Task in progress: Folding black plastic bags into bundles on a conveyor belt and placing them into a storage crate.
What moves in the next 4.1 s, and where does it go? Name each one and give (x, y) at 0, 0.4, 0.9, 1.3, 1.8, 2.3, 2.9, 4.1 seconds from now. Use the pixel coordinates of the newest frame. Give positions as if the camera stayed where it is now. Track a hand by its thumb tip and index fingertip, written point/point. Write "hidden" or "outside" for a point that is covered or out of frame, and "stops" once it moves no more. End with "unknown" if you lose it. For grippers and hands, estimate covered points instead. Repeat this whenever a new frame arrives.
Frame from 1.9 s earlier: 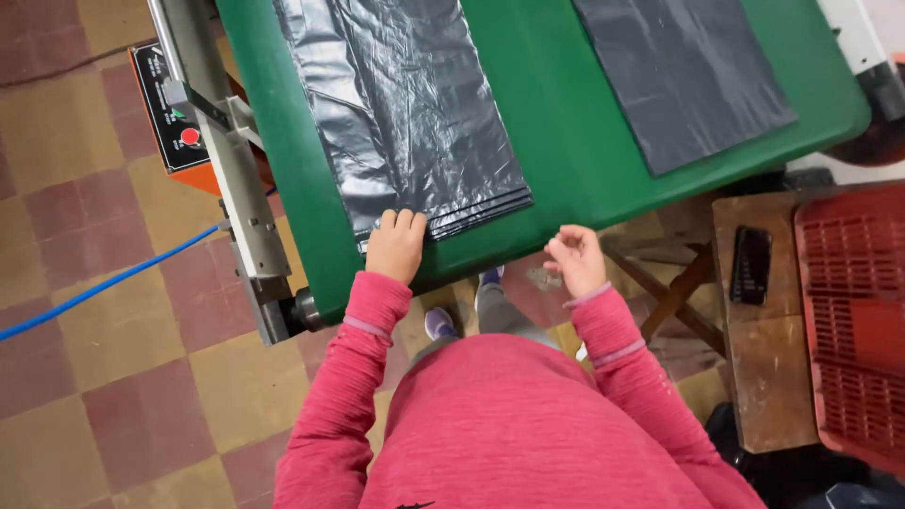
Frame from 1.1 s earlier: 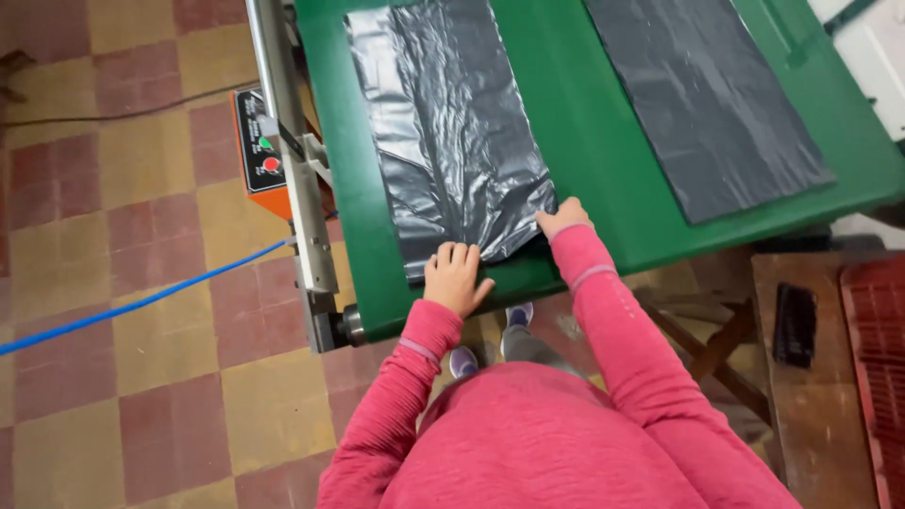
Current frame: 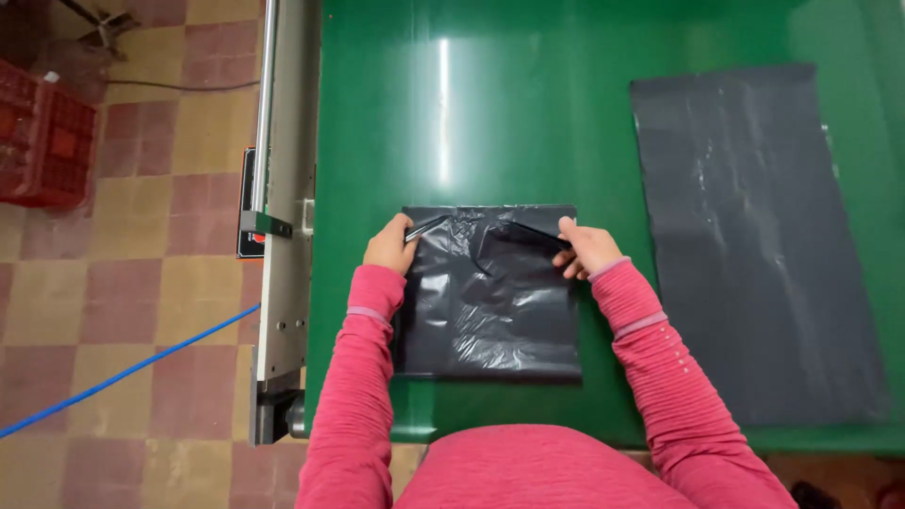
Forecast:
shiny black plastic bag: (489, 294) (487, 307) (479, 312) (476, 324) (501, 318) (482, 339) (457, 351) (457, 351)
matte black plastic bag: (756, 243) (756, 243) (756, 243) (756, 243) (756, 243) (756, 243) (727, 248) (688, 260)
left hand: (416, 234)/(409, 226) (419, 241)/(402, 226) (355, 274)/(412, 269) (408, 381)/(404, 360) (461, 304)/(457, 323) (492, 338)/(473, 321) (634, 368)/(648, 365) (635, 226)/(616, 204)
right hand: (566, 220)/(560, 239) (523, 242)/(536, 215) (535, 348)/(528, 344) (513, 389)/(509, 374) (489, 381)/(486, 373) (548, 434)/(557, 409) (695, 418)/(718, 374) (708, 201)/(715, 180)

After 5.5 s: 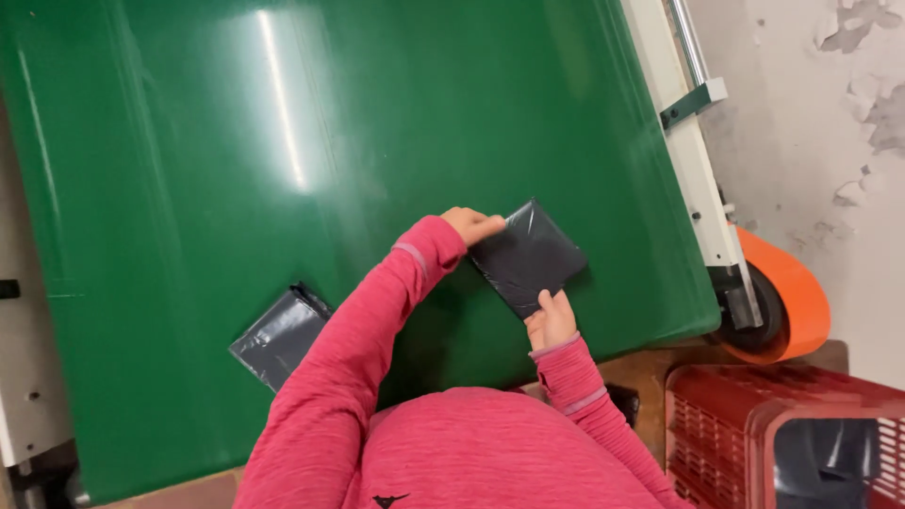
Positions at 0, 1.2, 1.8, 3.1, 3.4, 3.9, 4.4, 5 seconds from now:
shiny black plastic bag: (279, 336) (335, 317) (443, 355) hidden hidden hidden hidden hidden
matte black plastic bag: (527, 257) (296, 320) (457, 376) outside stops
shiny black plastic bag: hidden hidden hidden (198, 228) (209, 224) (203, 231) (207, 199) (229, 221)
left hand: (502, 224)/(488, 237) (298, 298)/(275, 275) (434, 379)/(440, 362) (210, 328)/(209, 310) (199, 323)/(204, 309) (215, 364)/(214, 361) (221, 369)/(215, 355) (154, 303)/(146, 287)
right hand: (539, 291)/(539, 269) (340, 332)/(355, 312) (452, 368)/(470, 341) (382, 360)/(393, 341) (330, 317)/(352, 295) (304, 313)/(351, 297) (315, 311)/(342, 299) (387, 251)/(371, 262)

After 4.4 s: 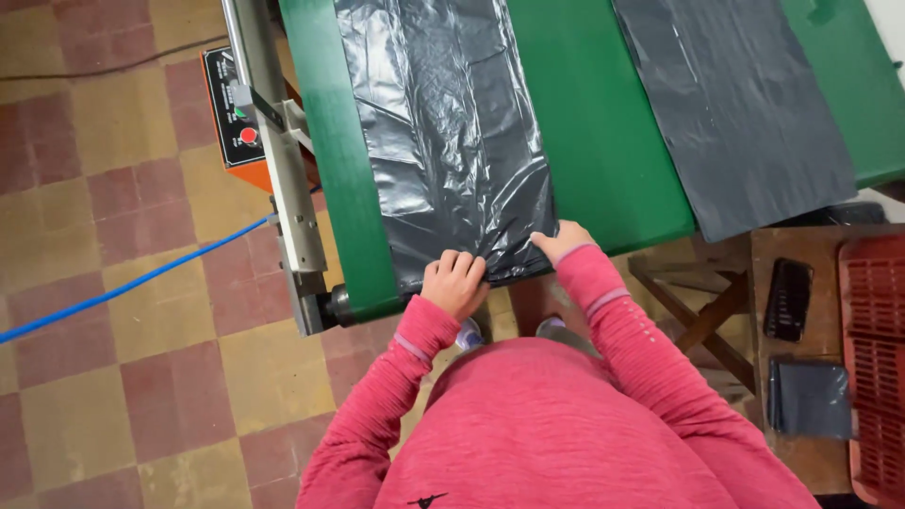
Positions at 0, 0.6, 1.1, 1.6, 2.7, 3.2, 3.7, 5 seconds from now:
shiny black plastic bag: (450, 130) (496, 142) (483, 167) (479, 143) (469, 175) (491, 184) (524, 203) (491, 225)
matte black plastic bag: (735, 99) (735, 99) (735, 99) (735, 99) (735, 99) (735, 99) (735, 99) (701, 115)
left hand: (480, 284)/(478, 269) (439, 218)/(438, 202) (401, 127)/(390, 123) (375, 157)/(422, 153) (360, 156)/(409, 160) (441, 239)/(421, 202) (480, 181)/(482, 203) (635, 73)/(623, 69)
right hand: (532, 237)/(549, 227) (648, 157)/(616, 175) (506, 87)/(517, 49) (531, 121)/(528, 101) (511, 114)/(507, 97) (550, 209)/(541, 189) (533, 241)/(526, 231) (765, 39)/(764, 32)

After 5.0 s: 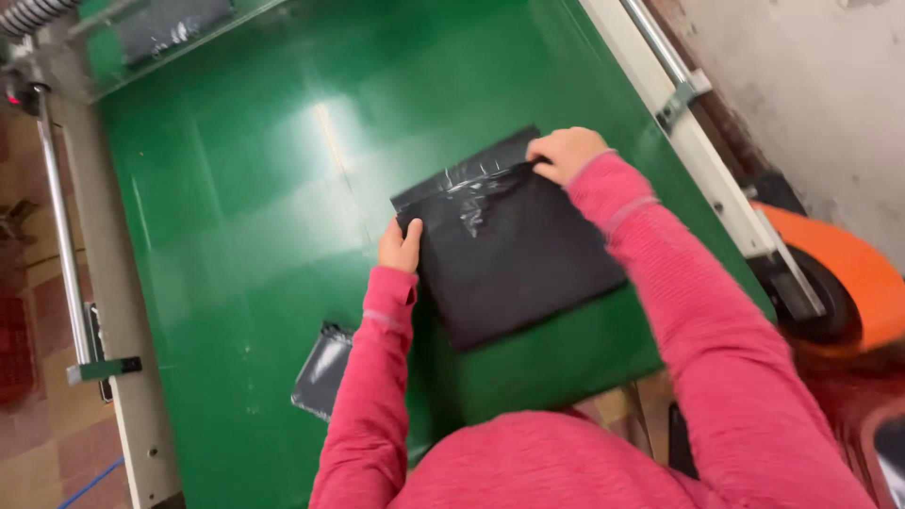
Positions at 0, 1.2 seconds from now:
matte black plastic bag: (509, 240) (502, 276)
left hand: (417, 223)/(413, 215) (453, 356)/(442, 340)
right hand: (535, 170)/(534, 162) (515, 326)/(501, 307)

